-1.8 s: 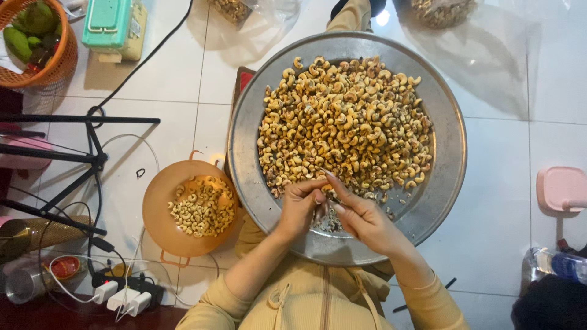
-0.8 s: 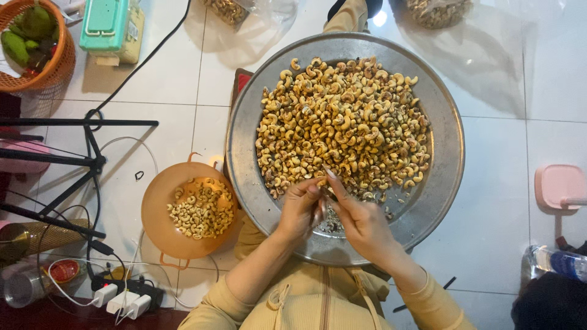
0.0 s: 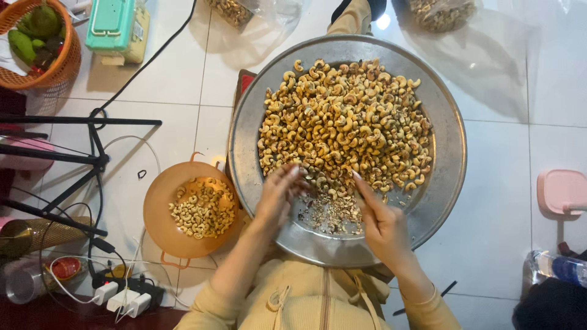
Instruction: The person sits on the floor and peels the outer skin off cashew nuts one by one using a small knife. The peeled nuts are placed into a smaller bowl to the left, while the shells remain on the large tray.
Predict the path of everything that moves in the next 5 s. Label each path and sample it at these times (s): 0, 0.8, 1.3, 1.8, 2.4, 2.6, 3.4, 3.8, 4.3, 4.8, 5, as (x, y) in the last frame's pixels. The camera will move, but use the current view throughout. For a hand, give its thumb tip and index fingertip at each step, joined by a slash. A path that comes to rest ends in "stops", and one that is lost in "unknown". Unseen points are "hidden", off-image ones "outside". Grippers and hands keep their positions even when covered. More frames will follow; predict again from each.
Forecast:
small knife: (355, 196) (346, 194) (353, 194) (354, 193) (346, 189) (348, 191) (330, 187) (349, 192) (333, 195) stops
cashew nut: hidden (314, 169) hidden hidden (316, 189) (312, 190) hidden hidden hidden hidden hidden
cashew nut: hidden hidden hidden (311, 154) (323, 170) (317, 170) (325, 176) (324, 176) (329, 182) stops
left hand: (298, 171)/(303, 168) (310, 165)/(319, 160) (305, 142)/(308, 148) (308, 151)/(318, 153) (315, 168)/(328, 163) (314, 166)/(325, 166) (323, 173)/(333, 170) (319, 170)/(329, 167) (323, 182)/(327, 189) (320, 182)/(326, 195) (322, 181)/(327, 195)
right hand: (363, 205)/(355, 180) (357, 204)/(348, 180) (362, 204)/(354, 178) (365, 204)/(357, 179) (356, 204)/(348, 178) (358, 203)/(350, 176) (343, 200)/(333, 175) (355, 206)/(351, 179) (342, 205)/(335, 175) (344, 201)/(335, 173) (348, 199)/(336, 173)

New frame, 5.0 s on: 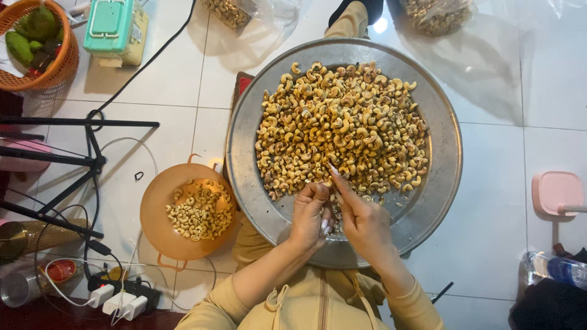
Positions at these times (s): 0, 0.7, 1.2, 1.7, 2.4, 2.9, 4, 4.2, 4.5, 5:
small knife: (333, 196) (332, 195) (333, 194) (335, 194) (336, 198) (352, 195) (321, 196) (326, 196) stops
left hand: (320, 182)/(325, 197) (320, 180)/(323, 197) (325, 178)/(328, 198) (326, 179)/(331, 198) (324, 183)/(326, 196) (276, 141)/(286, 150) (317, 190)/(319, 192) (316, 185)/(321, 191) (320, 188)/(322, 193) (313, 182)/(323, 190)
right hand: (346, 201)/(334, 175) (340, 201)/(332, 173) (343, 202)/(336, 173) (345, 201)/(337, 173) (345, 201)/(336, 176) (357, 205)/(350, 180) (334, 201)/(320, 175) (333, 203)/(320, 179) (334, 204)/(323, 180) (337, 201)/(325, 177)

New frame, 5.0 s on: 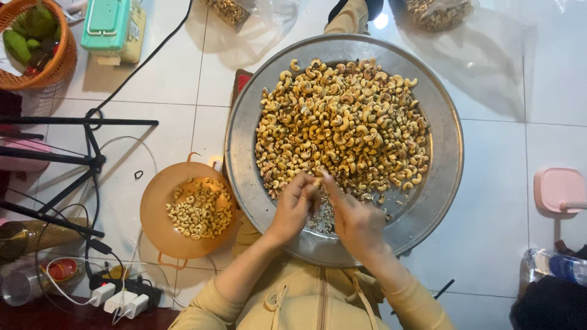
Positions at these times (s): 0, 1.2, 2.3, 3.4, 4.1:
small knife: (327, 194) (355, 193) (326, 198) stops
left hand: (312, 181)/(322, 189) (317, 169)/(309, 165) (321, 186)/(308, 152) (323, 187)/(306, 149) (327, 189)/(309, 148)
right hand: (336, 200)/(324, 176) (361, 201)/(356, 178) (336, 204)/(325, 174) stops

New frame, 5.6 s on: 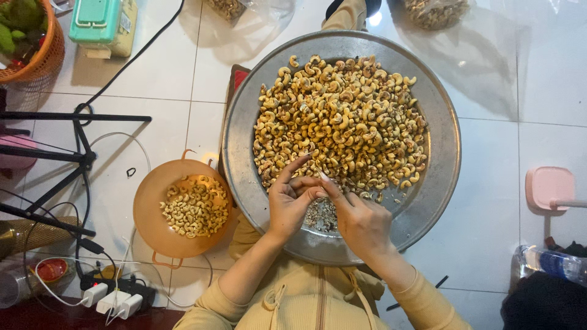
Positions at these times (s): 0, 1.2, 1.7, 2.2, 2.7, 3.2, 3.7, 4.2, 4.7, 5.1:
cashew nut: (322, 188) (317, 181) (320, 184) (315, 177) (317, 181) (318, 183) (316, 182) (318, 183) (316, 183) (317, 189)
left hand: (325, 190)/(306, 156) (315, 184)/(312, 166) (321, 185)/(308, 157) (314, 183)/(311, 157) (316, 186)/(316, 164) (316, 187)/(319, 170) (312, 185)/(317, 168) (314, 185)/(317, 166) (310, 185)/(312, 165) (313, 190)/(313, 168)
right hand: (343, 199)/(322, 179) (333, 199)/(321, 173) (338, 197)/(327, 173) (347, 198)/(348, 161) (334, 205)/(331, 171) (336, 199)/(333, 168) (335, 200)/(331, 169) (334, 203)/(330, 168) (333, 208)/(328, 170) (337, 206)/(335, 171)

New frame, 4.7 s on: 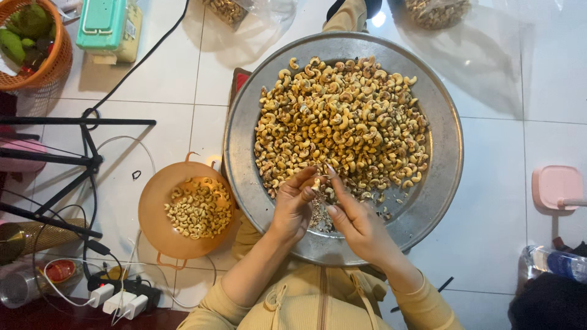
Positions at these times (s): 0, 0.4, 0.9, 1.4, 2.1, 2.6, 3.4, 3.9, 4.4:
small knife: (327, 203) (326, 200) (335, 193) (328, 198) (323, 204) (325, 205) (322, 202) (323, 207) (326, 208)
cashew nut: (316, 183) (318, 189) (314, 178) (315, 182) (315, 188) (318, 189) (314, 190) (314, 196) (314, 198)
left hand: (311, 185)/(312, 166) (313, 190)/(314, 168) (310, 181)/(314, 168) (319, 189)/(317, 171) (318, 194)/(325, 181) (318, 197)/(327, 182) (324, 200)/(323, 182) (319, 206)/(322, 188) (319, 210)/(322, 190)
right hand: (333, 207)/(328, 170) (337, 206)/(335, 171) (345, 196)/(352, 165) (337, 206)/(331, 174) (333, 210)/(329, 173) (333, 211)/(327, 174) (331, 209)/(325, 180) (331, 213)/(320, 185) (333, 211)/(326, 181)

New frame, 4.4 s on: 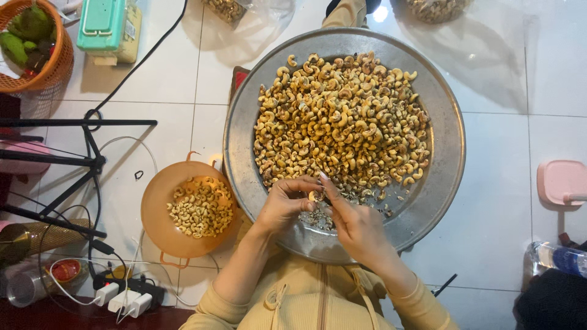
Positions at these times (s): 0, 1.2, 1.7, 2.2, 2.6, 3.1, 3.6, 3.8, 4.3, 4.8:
small knife: (324, 205) (328, 204) (329, 205) (323, 206) (323, 204) (338, 199) (343, 200) (338, 198) (342, 192) (326, 194)
cashew nut: hidden hidden hidden hidden hidden hidden (302, 161) (306, 165) (315, 173) (320, 178)
left hand: (317, 208)/(320, 188) (318, 208)/(321, 190) (316, 193)/(324, 181) (318, 196)/(323, 184) (321, 197)/(323, 183) (293, 159)/(296, 153) (299, 156)/(300, 156) (300, 160)/(306, 160) (315, 178)/(322, 163) (317, 181)/(329, 173)
right hand: (332, 209)/(324, 178) (334, 207)/(330, 173) (335, 210)/(335, 174) (332, 210)/(334, 169) (333, 206)/(336, 165) (347, 203)/(354, 165) (350, 204)/(352, 167) (347, 201)/(349, 166) (348, 197)/(348, 162) (333, 199)/(331, 162)

